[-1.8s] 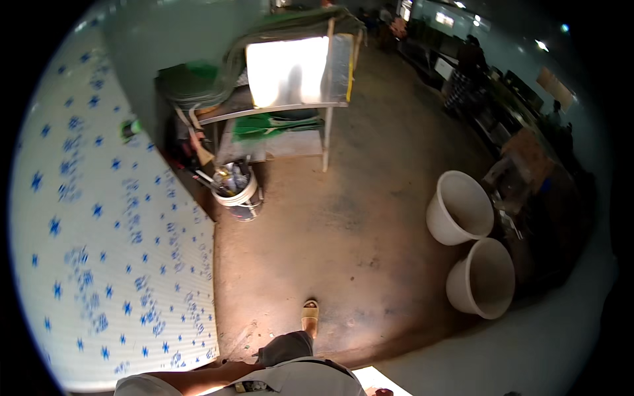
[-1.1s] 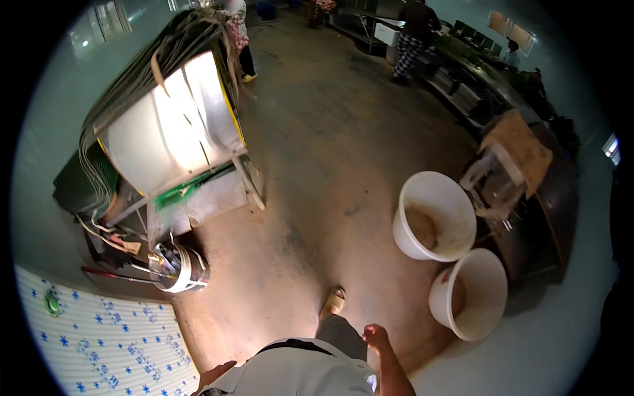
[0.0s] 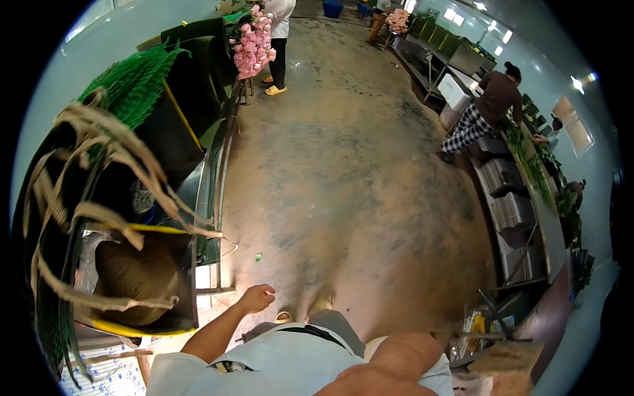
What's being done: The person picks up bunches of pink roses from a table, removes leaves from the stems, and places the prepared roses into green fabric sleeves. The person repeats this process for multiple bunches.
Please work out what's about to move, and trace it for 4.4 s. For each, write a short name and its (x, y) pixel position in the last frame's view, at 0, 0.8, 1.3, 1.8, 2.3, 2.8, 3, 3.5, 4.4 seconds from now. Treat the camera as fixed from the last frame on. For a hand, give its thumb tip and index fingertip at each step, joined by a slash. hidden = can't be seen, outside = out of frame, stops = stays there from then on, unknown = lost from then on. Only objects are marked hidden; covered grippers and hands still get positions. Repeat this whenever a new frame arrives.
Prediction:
left hand: (273, 300)/(273, 295) (282, 215)/(280, 217) (282, 137)/(280, 142) (302, 93)/(299, 100) (340, 37)/(338, 35) (343, 34)/(345, 31) (333, 27)/(334, 25) (309, 29)/(302, 25) (340, 32)/(337, 28)
right hand: outside (412, 36)/(404, 37) (362, 33)/(356, 31) (346, 104)/(344, 106) (338, 42)/(329, 45) (338, 36)/(335, 38) (325, 30)/(322, 32) (308, 35)/(301, 37) (336, 31)/(333, 32)

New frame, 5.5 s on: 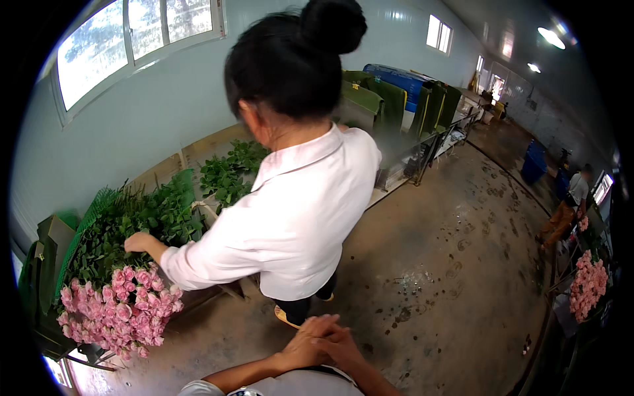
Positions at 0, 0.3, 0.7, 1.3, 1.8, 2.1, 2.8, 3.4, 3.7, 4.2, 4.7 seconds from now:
left hand: (337, 354)/(347, 330) (324, 333)/(331, 307) (322, 324)/(327, 305) (373, 296)/(370, 293) (382, 163)/(381, 166) (307, 160)/(299, 162) (314, 154)/(312, 154) (340, 149)/(333, 151) (315, 154)/(303, 164) (315, 169)/(310, 177) (324, 154)/(318, 159)
right hand: (316, 342)/(315, 334) (304, 329)/(299, 318) (298, 316)/(300, 309) (407, 287)/(405, 285) (429, 216)/(425, 216) (378, 148)/(374, 143) (346, 135)/(342, 125) (343, 141)/(341, 128) (333, 152)/(337, 140) (342, 153)/(342, 139) (332, 146)/(333, 142)

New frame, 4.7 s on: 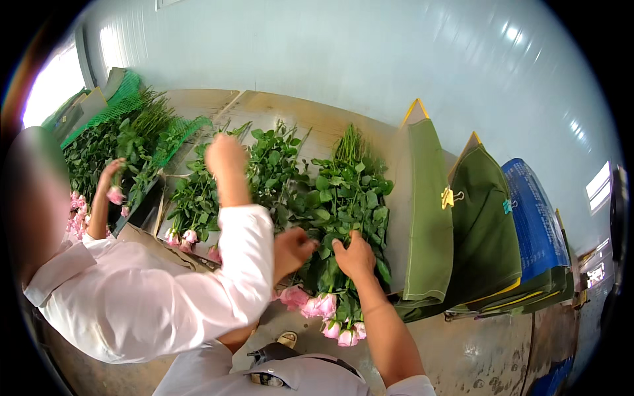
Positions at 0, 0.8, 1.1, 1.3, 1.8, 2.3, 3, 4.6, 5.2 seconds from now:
medium bunch of pink roses: (274, 176) (274, 176) (263, 156) (268, 181) (270, 159) (507, 235) (423, 250) stops
left hand: (314, 244)/(304, 243) (295, 208)/(295, 204) (246, 207)/(242, 203) (251, 220)/(247, 216) (236, 196)/(235, 182) (520, 318)/(531, 299) (458, 305)/(461, 284) (439, 365)/(430, 359) outside
right hand: (339, 244)/(353, 236) (306, 217)/(306, 211) (280, 212)/(287, 211) (259, 217)/(265, 218) (280, 182)/(283, 166) (534, 302)/(539, 285) (555, 292)/(550, 283) unknown

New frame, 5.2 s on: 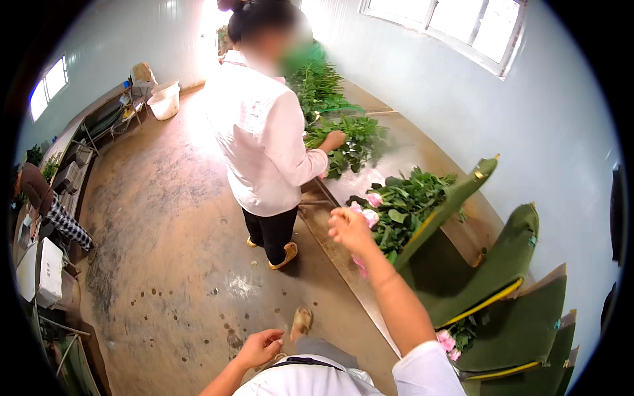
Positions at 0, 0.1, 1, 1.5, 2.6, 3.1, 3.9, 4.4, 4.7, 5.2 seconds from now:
small bunch of pink roses: (352, 144) (352, 144) (352, 144) (348, 138) (527, 252) outside hidden hidden hidden hidden
handful of pink roses: hidden hidden hidden hidden hidden hidden (307, 99) (299, 92) (285, 73) (316, 107)
single long-stemmed pink rose: hidden hidden hidden hidden hidden hidden hidden hidden (299, 93) (348, 133)
left hand: (281, 342)/(281, 334) (270, 329)/(269, 322) (318, 122)/(319, 122) (334, 149)/(333, 127) (485, 299)/(492, 288) (371, 328)/(378, 326) (296, 127)/(292, 123) (293, 117)/(295, 114) (259, 100)/(268, 100) (298, 117)/(301, 114)
right hand: (338, 220)/(335, 216) (341, 192)/(338, 191) (376, 165)/(374, 164) (367, 178)/(372, 178) (490, 341)/(512, 324) outside (332, 252)/(338, 249) (317, 127)/(316, 129) (329, 98)/(333, 97) (333, 160)/(334, 162)

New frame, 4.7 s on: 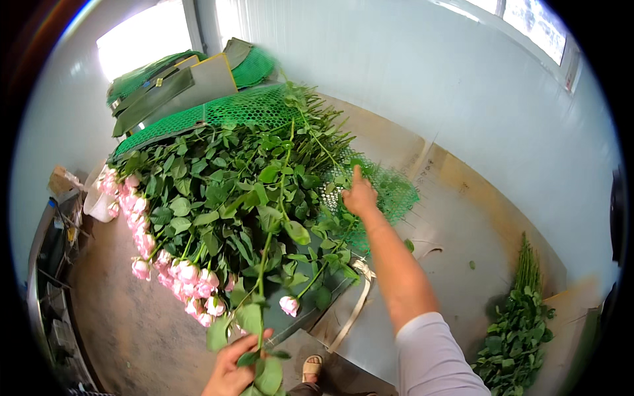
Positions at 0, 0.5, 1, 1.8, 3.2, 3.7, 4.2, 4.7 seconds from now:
large bunch of pink roses: (515, 334) (515, 334) (515, 334) (501, 353) (501, 361) (484, 349) (485, 351) (476, 343)
handful of pink roses: (267, 252) (344, 231) (422, 311) (431, 310) stops
single long-stemmed pink rose: (322, 267) (435, 297) (462, 329) (462, 329) (462, 329) hidden hidden hidden
left hand: (257, 366)/(265, 332) (314, 260)/(313, 247) (388, 341)/(388, 341) (503, 375)/(491, 357) (474, 380)/(476, 371) (460, 382)/(462, 374) (453, 366)/(452, 363) (450, 372)/(448, 374)
right hand: (348, 182)/(354, 176) (427, 359)/(424, 355) (503, 365)/(510, 361) (523, 374)/(526, 369) (537, 386)/(544, 373) (517, 362)/(525, 353) (536, 371)/(535, 376) (505, 351)/(500, 351)

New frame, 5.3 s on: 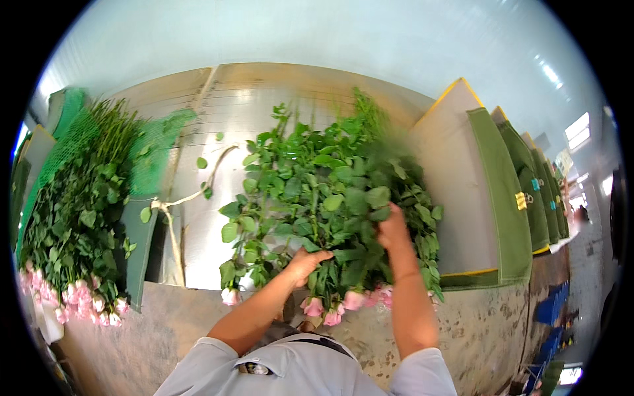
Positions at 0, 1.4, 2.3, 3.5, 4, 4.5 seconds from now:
large bunch of pink roses: (342, 210) (378, 218) (394, 220) (475, 207) (483, 222) (490, 227)
single pale pink rose: hidden (543, 289) (502, 258) hidden hidden hidden
left hand: (329, 253)/(322, 248) (329, 223)/(343, 218) (390, 252)/(380, 243) (478, 236)/(467, 227) (474, 244)/(464, 236) (481, 247)/(467, 238)
right hand: (376, 203)/(372, 205) (549, 284)/(551, 278) (509, 258)/(505, 257) (479, 227)/(480, 216) (492, 244)/(492, 235) (500, 240)/(499, 234)

